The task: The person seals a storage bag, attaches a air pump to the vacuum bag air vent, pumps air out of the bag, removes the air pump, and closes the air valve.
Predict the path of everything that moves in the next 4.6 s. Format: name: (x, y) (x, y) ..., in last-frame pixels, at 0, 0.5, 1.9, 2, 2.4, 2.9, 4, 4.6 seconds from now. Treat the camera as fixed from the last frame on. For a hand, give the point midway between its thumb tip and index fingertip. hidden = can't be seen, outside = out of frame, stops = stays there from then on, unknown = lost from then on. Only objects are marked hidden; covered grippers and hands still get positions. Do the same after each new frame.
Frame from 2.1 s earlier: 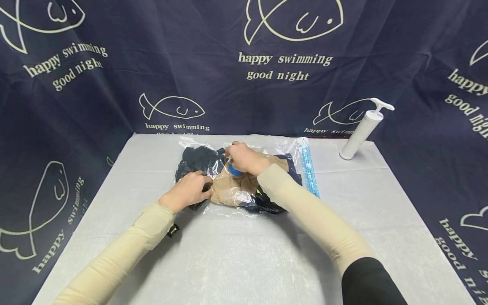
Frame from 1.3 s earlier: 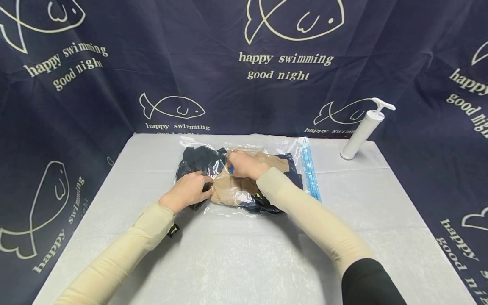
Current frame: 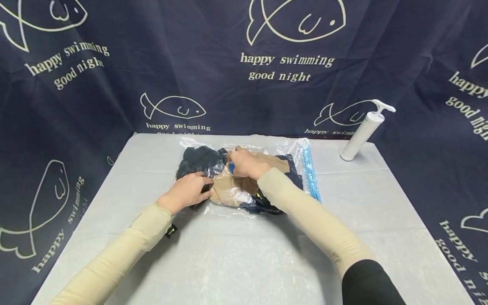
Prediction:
blue round valve cap: (233, 168) hidden hidden hidden hidden (371, 176) stops
white hand air pump: (364, 133) (364, 133) (364, 133) (364, 133) (364, 133) (364, 134) (307, 127) (255, 140)
right hand: (237, 167) (235, 167) (365, 172) (371, 174) (375, 167) (378, 124) (315, 118) (261, 130)

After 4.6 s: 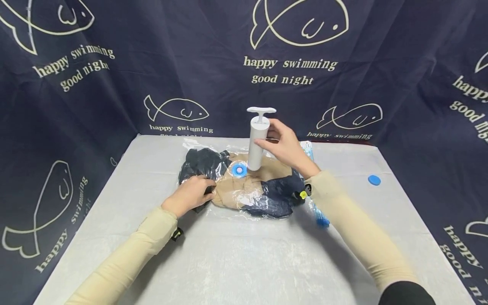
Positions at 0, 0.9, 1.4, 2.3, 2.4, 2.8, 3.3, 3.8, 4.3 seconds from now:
white hand air pump: (258, 142) (240, 149) stops
left hand: (220, 191) (220, 190) (219, 190) (221, 184) (225, 176) (241, 161) stops
right hand: (263, 132) (243, 139) (241, 143) stops

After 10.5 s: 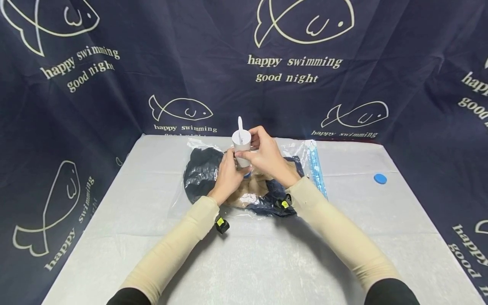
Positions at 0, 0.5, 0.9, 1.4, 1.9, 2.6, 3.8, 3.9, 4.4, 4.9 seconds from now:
left hand: (249, 159) (247, 159) (247, 161) (248, 159) (249, 161) (249, 162) (226, 185) (226, 185) (226, 186) (229, 179)

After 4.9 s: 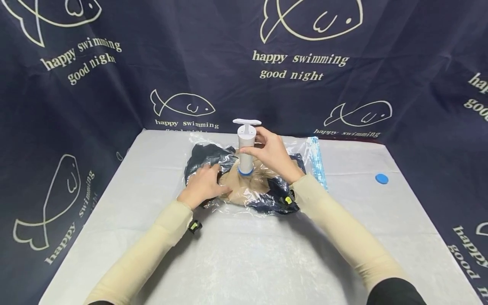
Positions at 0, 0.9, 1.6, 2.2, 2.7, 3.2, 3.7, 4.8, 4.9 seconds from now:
left hand: (231, 177) (256, 150) (255, 152) (254, 153) (255, 153) stops
right hand: (248, 141) (254, 131) (253, 126) (249, 128) (249, 127) (249, 126) (249, 128) (256, 126) (256, 123)

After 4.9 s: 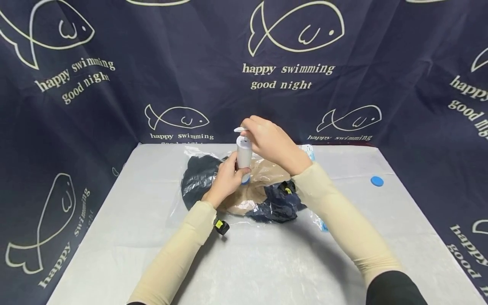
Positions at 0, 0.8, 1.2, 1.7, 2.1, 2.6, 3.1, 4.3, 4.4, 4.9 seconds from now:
right hand: (247, 133) (249, 65) (247, 106) (246, 135) (246, 140) (246, 140) (246, 141) (250, 96) (248, 110) (248, 139)

